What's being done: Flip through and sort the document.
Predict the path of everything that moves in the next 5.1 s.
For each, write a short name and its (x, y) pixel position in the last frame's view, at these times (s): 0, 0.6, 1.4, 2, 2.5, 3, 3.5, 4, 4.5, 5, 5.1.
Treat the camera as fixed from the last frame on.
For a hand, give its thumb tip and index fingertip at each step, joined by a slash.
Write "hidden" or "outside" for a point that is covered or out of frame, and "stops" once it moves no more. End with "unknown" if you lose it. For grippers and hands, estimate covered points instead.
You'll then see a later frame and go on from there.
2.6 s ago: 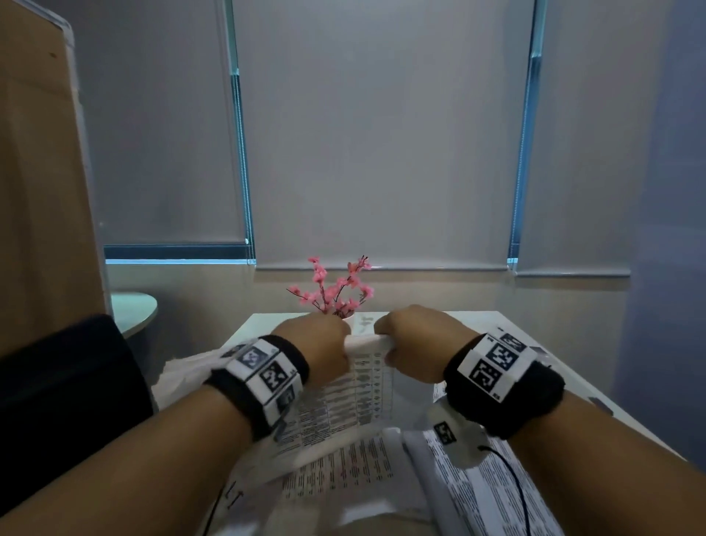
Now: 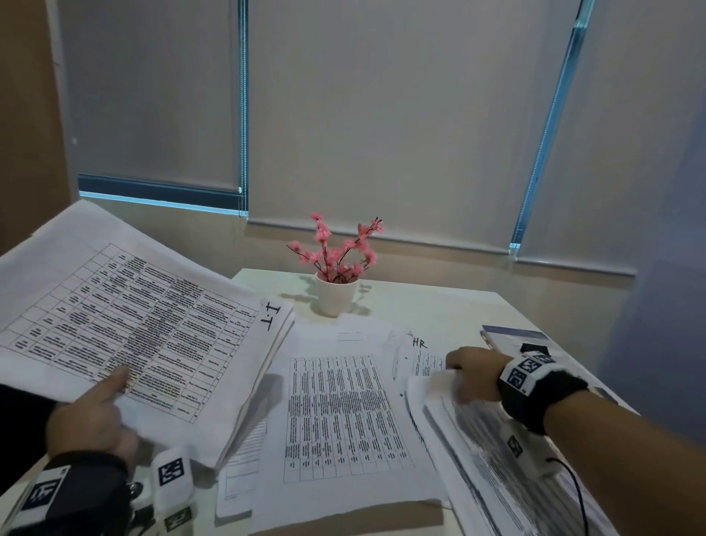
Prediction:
thick stack of printed papers: (143, 326) (122, 329) (119, 340) (109, 339) (136, 331) (335, 312) (385, 339) (389, 348) (342, 340) (348, 344) (352, 334)
printed sheets marked Admin: (502, 464) (507, 441) (349, 425) (351, 423) (371, 407) (385, 353) (421, 366) hidden hidden hidden hidden
left hand: (113, 367)/(122, 375) (114, 361)/(122, 372) (123, 366)/(119, 367) (109, 365)/(103, 366) (135, 356)/(128, 359) (282, 316)/(289, 344) (332, 315)/(314, 293) (322, 318)/(321, 306) (270, 316)/(284, 304) (298, 337)/(293, 311) (303, 328)/(269, 309)
right hand: (461, 391)/(456, 382) (475, 382)/(467, 378) (346, 364)/(351, 355) (342, 373)/(334, 333) (370, 349)/(363, 339) (390, 249)/(390, 238) (418, 239)/(415, 237) (404, 250)/(410, 249) (400, 311)/(395, 299) (394, 320)/(395, 304) (403, 306)/(400, 297)

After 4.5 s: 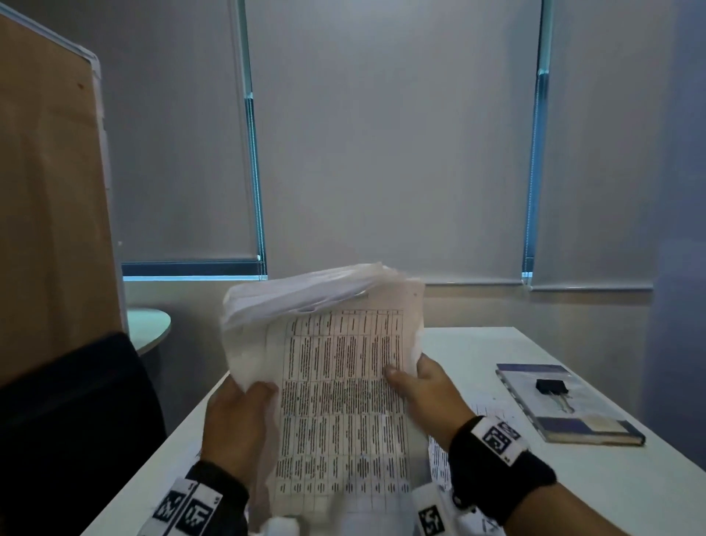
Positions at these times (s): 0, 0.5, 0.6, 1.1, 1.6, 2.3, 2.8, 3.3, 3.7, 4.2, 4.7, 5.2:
thick stack of printed papers: (334, 398) (340, 402) (345, 391) (353, 355) (336, 381) (353, 446) (371, 470) (386, 475) (368, 471) (357, 431) (345, 427) (344, 433)
left hand: (269, 383)/(280, 371) (297, 399)/(292, 375) (301, 390)/(273, 375) (293, 436)/(298, 419) (242, 391)/(247, 380) (260, 428)/(258, 435) (288, 479)/(304, 486) (355, 494)/(337, 384) (227, 490)/(233, 431) (282, 434)/(267, 442) (250, 434)/(255, 405) (243, 440)/(254, 409)
right hand: (386, 365)/(382, 354) (378, 375)/(378, 360) (386, 361)/(382, 353) (398, 361)/(396, 351) (427, 366)/(413, 355) (433, 428)/(436, 431) (437, 458)/(448, 459) (437, 454)/(444, 460) (442, 461)/(449, 461) (434, 421)/(425, 412) (443, 421)/(423, 385) (448, 399)/(433, 370)

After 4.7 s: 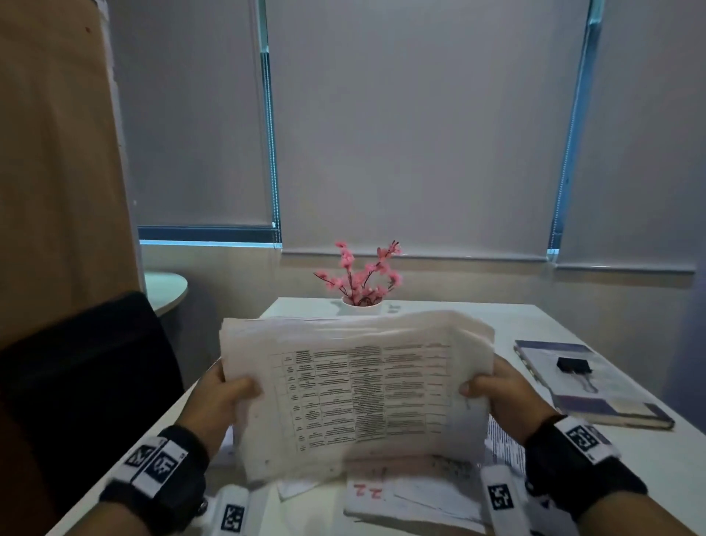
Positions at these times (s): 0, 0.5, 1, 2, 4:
left hand: (262, 393)/(268, 366) (255, 399)/(267, 370) (257, 400)/(271, 375) (272, 336)/(239, 268) unknown
right hand: (463, 392)/(442, 355) (470, 370)/(453, 340) (430, 359)/(415, 297) (445, 385)/(427, 373) unknown

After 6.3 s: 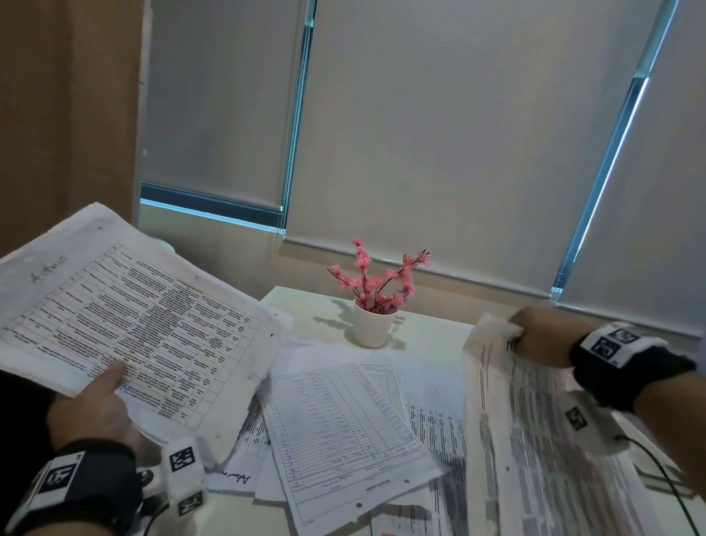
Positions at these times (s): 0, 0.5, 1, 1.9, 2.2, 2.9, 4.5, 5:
thick stack of printed papers: hidden hidden (106, 342) (131, 333) (183, 321) (416, 353) (162, 334) (165, 332)
printed sheets marked HR: hidden (375, 418) (360, 444) (369, 455) (389, 437) (440, 381) hidden hidden
stock card sheets with blank grid: (347, 442) (347, 442) (277, 453) (291, 455) hidden hidden (360, 468) (384, 472)

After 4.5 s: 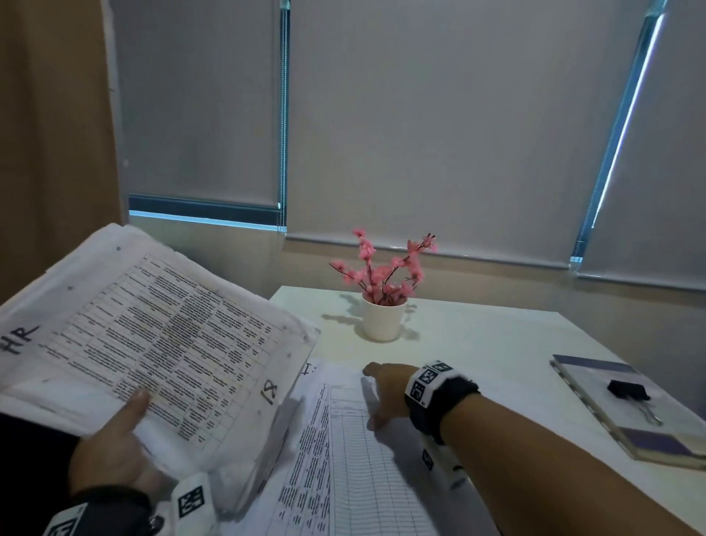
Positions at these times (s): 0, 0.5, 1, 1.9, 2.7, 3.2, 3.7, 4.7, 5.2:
thick stack of printed papers: (160, 354) (162, 352) (161, 355) (160, 358) (150, 360) (231, 310) (449, 359) (387, 382) (272, 355)
stock card sheets with blank grid: (381, 475) (406, 480) (412, 473) (383, 467) (374, 465) (461, 462) (524, 415) hidden hidden
printed sheets marked IT: (683, 533) (683, 533) (683, 533) (683, 533) (683, 533) (683, 533) (683, 533) (683, 533) (583, 510)
left hand: (131, 381)/(149, 402) (136, 381)/(156, 400) (150, 384)/(164, 410) (141, 394)/(155, 394) (144, 387)/(152, 400) (212, 341)/(203, 341) (345, 362)/(385, 386) (319, 382)/(308, 392) unknown
right hand: (367, 425)/(369, 373) (402, 406)/(402, 399) (409, 405)/(425, 389) (372, 414)/(380, 394) (386, 391)/(395, 377) (453, 337)/(445, 331) (450, 245)/(473, 192) (421, 284)/(433, 205) unknown

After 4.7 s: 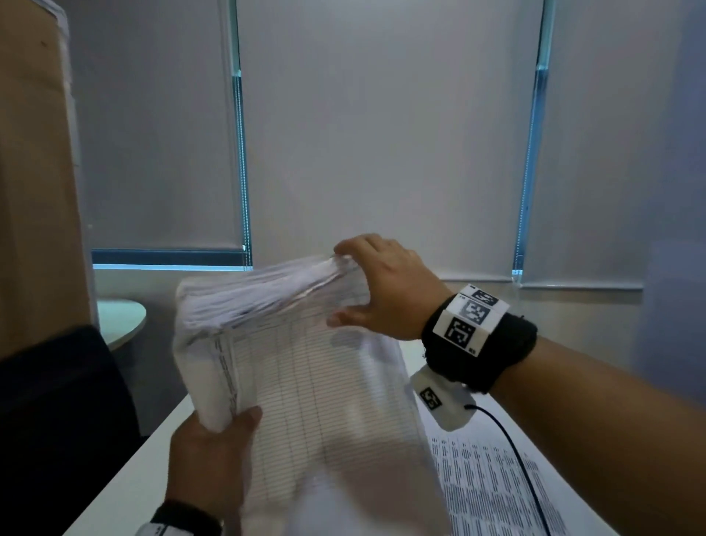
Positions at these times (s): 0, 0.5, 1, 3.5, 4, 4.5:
thick stack of printed papers: (309, 398) (224, 389) (167, 383) hidden hidden hidden
printed sheets marked IT: (485, 481) (471, 486) (463, 489) hidden hidden hidden

